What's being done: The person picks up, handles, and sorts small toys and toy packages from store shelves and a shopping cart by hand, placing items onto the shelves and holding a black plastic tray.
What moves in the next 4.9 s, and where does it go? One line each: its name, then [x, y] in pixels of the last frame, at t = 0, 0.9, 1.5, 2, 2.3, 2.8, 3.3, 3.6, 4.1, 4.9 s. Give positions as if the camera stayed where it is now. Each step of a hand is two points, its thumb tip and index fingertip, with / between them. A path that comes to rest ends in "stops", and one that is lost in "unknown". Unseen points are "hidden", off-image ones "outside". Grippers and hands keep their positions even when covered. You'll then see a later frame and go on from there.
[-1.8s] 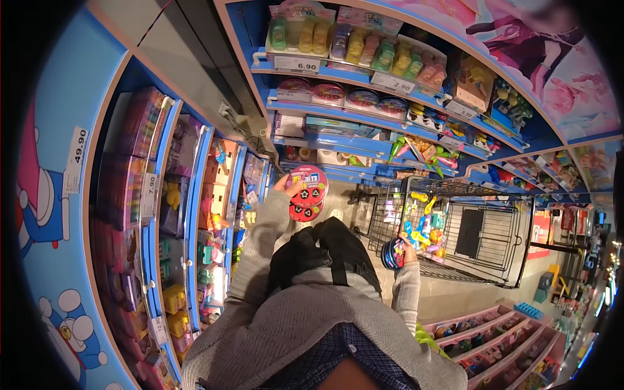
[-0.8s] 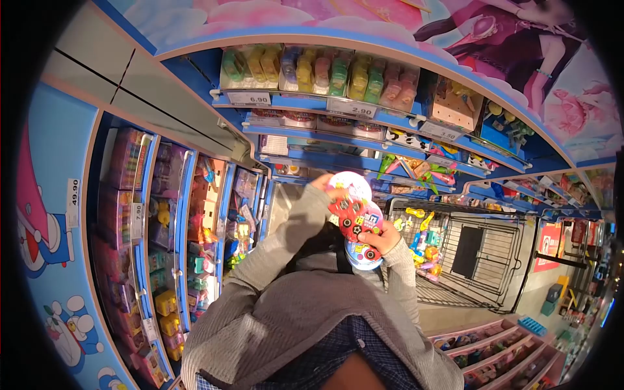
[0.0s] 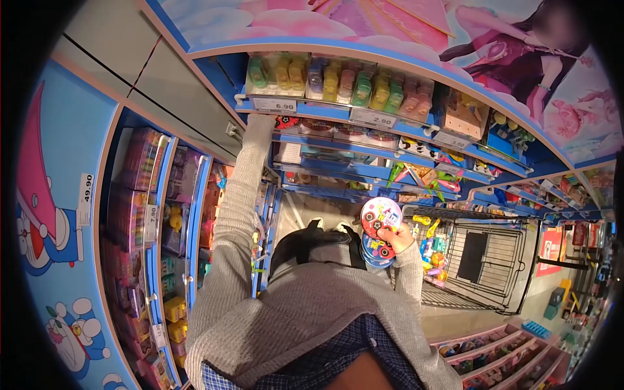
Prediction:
pink round toy pack: [381, 217] [379, 214] [378, 213] [367, 210] [327, 146] [321, 129] stops
blue round toy pack: [378, 250] [377, 246] [375, 246] [372, 243] stops
left hand: [273, 123]/[269, 114] [281, 123]/[279, 114] [277, 122]/[279, 114] [364, 208]/[374, 190] [323, 150]/[320, 134] [315, 128]/[315, 115] [311, 128]/[314, 118] [308, 128]/[313, 117] [314, 136]/[315, 118] [318, 132]/[313, 120]
right hand: [378, 233]/[376, 224] [377, 228]/[375, 220] [375, 227]/[372, 221] [365, 229]/[363, 217] [370, 227]/[367, 218] [370, 229]/[368, 220] unknown

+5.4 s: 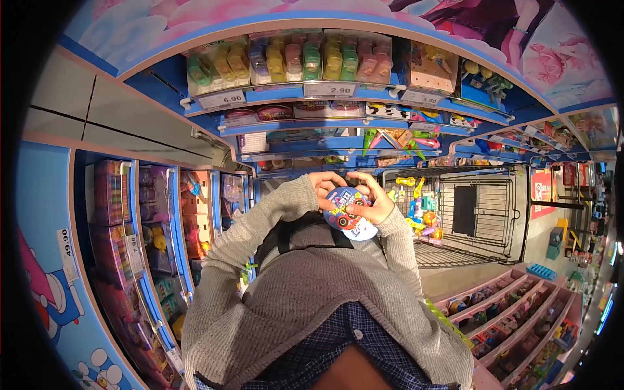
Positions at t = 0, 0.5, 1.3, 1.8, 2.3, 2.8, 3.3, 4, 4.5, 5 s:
blue round toy pack: [345, 207] [314, 119] [316, 110] stops
blue round toy pack: [360, 226] [359, 224] [360, 227] [360, 224] [359, 225] [359, 225] [359, 204] [359, 115] [349, 110] [346, 110]
left hand: [333, 209]/[344, 190] [308, 121]/[305, 105] [312, 111]/[315, 98] [321, 151]/[323, 140] [314, 113]/[313, 99] [315, 114]/[312, 101] [350, 205]/[355, 177] [315, 198]/[312, 182] [303, 198]/[298, 184] [308, 201]/[303, 186]
right hand: [349, 212]/[350, 178] [351, 212]/[352, 180] [353, 213]/[351, 188] [370, 210]/[355, 186] [367, 211]/[350, 189] [371, 211]/[352, 190] [368, 194]/[371, 173] [371, 125]/[377, 111] [364, 113]/[368, 100] [365, 117]/[364, 98]

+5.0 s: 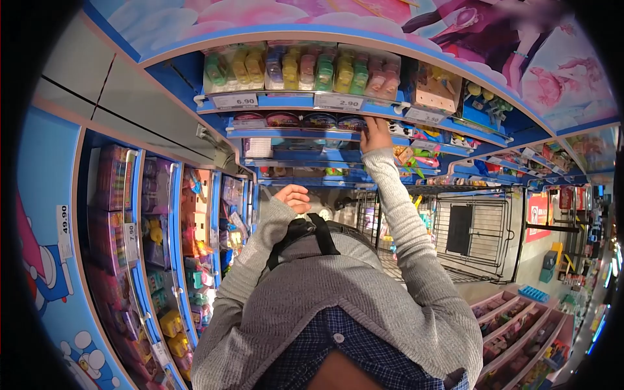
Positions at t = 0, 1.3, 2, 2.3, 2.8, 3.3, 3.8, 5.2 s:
black wire shopping cart: [442, 229] [442, 229] [456, 252] [451, 264] [451, 264] [431, 245] [433, 228] [408, 237]
yellow toy watch: hidden hidden hidden hidden [389, 242] [389, 242] [389, 242] [386, 212]
left hand: [308, 207]/[304, 193] [306, 215]/[307, 203] [349, 264]/[358, 252] [370, 277]/[376, 269] [357, 280]/[361, 277] [343, 259]/[337, 240] [336, 236]/[331, 228] [338, 233]/[331, 228]
right hand: [370, 131]/[370, 112] [376, 170]/[381, 158] [361, 267]/[379, 254] [389, 292]/[399, 280] [398, 291]/[405, 285] [380, 279]/[383, 280] [407, 251]/[413, 243] [381, 222]/[386, 212]

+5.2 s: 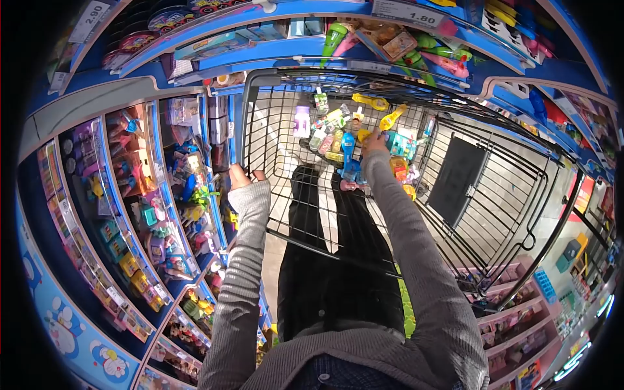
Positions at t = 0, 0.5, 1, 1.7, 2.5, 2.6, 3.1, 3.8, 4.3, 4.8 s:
black wire shopping cart: [405, 175] [422, 176] stops
yellow toy watch: [365, 136] [366, 138] [359, 147] [349, 141] [405, 167] [417, 173] [475, 246] [482, 242] [483, 243] [448, 246]
blue toy watch: [348, 145] [348, 145] [348, 145] [340, 160] [389, 167] [401, 172] [457, 244] [460, 236] [461, 236] [423, 236]
blue toy watch: [351, 171] [351, 171] [351, 171] [364, 177] [383, 188] [393, 195] [444, 247] [443, 238] [445, 237] [408, 243]
small light blue toy: hidden hidden hidden hidden hidden hidden [384, 164] [384, 171] [362, 172] [381, 235]
yellow toy watch: hidden hidden hidden hidden hidden hidden [380, 179] [380, 179] [383, 177] [350, 207]
left hand: [254, 171]/[240, 165] [254, 171]/[241, 167] [253, 171]/[241, 167] [254, 171]/[241, 167] [284, 176]/[276, 159] [316, 174]/[315, 160] [376, 168]/[376, 158] [379, 164]/[380, 162] [378, 182]/[373, 174] [375, 230]/[373, 218]
right hand: [364, 147]/[374, 133] [362, 146]/[371, 139] [353, 158]/[360, 150] [337, 154]/[353, 149] [385, 168]/[387, 164] [395, 178]/[399, 172] [457, 245]/[453, 227] [458, 240]/[451, 216] [459, 239]/[452, 216] [414, 244]/[414, 227]

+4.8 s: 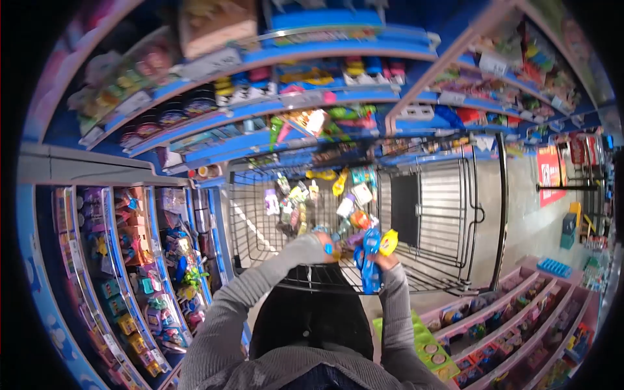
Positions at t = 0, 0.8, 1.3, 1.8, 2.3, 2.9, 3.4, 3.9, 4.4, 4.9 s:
yellow toy watch: [388, 243] [244, 332] [269, 346] [275, 345] [229, 352] [271, 379] [270, 380] [250, 368] [285, 349] [305, 316]
blue toy watch: [371, 249] [249, 321] [276, 320] [282, 317] [269, 362] [300, 368] [299, 369] [266, 369] [246, 351] [240, 317]
blue toy watch: [362, 259] [252, 352] [267, 353] [289, 360] hidden hidden hidden [243, 359] [232, 341] [224, 298]
small light blue toy: [329, 249] [226, 320] [225, 326] [224, 331] [222, 336] [239, 285] stops
yellow toy watch: [318, 257] [240, 321] hidden hidden hidden hidden hidden hidden hidden hidden
left hand: [333, 257]/[329, 250] [217, 313]/[227, 309] [260, 320]/[278, 316] [274, 328]/[297, 308] [267, 357]/[267, 345] [298, 365]/[299, 336] [297, 366]/[296, 336] [264, 366]/[261, 337] [242, 347]/[241, 319] [230, 302]/[226, 272]
right hand: [368, 259]/[364, 247] [243, 332]/[239, 320] [267, 340]/[271, 322] [278, 339]/[281, 316] [255, 355]/[245, 336] [299, 378]/[286, 366] [292, 377]/[287, 368] [273, 365]/[272, 354] [296, 345]/[296, 327] [337, 288]/[311, 285]

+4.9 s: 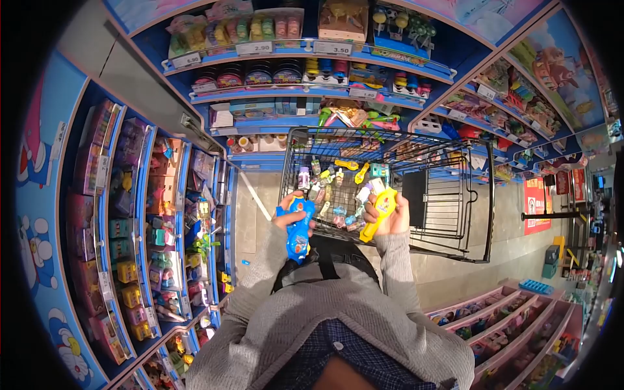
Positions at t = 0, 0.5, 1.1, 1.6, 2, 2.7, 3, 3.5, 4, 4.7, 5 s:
yellow toy watch: [383, 208] [356, 155] [325, 80] [309, 76] [301, 69] [312, 72] stops
blue toy watch: [298, 241] [283, 232] [257, 225] [243, 229] [240, 228] [246, 221] [252, 218] [264, 203] [272, 187] [277, 183] [320, 136]
blue toy watch: [301, 210] [279, 203] [256, 196] [239, 204] [236, 202] [246, 193] [255, 188] [261, 180] [266, 214] [272, 210] [271, 209]
yellow toy watch: hidden hidden [251, 194] [235, 201] [232, 200] [241, 189] [249, 186] [256, 176] [264, 177] hidden hidden
left hand: [304, 215]/[300, 195] [279, 203]/[273, 191] [255, 199]/[252, 184] [239, 205]/[239, 192] [236, 205]/[236, 192] [243, 196]/[246, 182] [251, 191]/[254, 177] [263, 179]/[260, 167] [267, 181]/[269, 170] [272, 183]/[270, 169] [272, 185]/[269, 172]
right hand: [400, 195]/[380, 196] [361, 150]/[354, 145] [325, 85]/[329, 79] [312, 83]/[311, 77] [306, 73]/[307, 68] [312, 78]/[320, 74] [303, 90]/[306, 87] [270, 179]/[265, 166] [293, 165]/[294, 159] [287, 189]/[282, 170] [315, 145]/[318, 127]

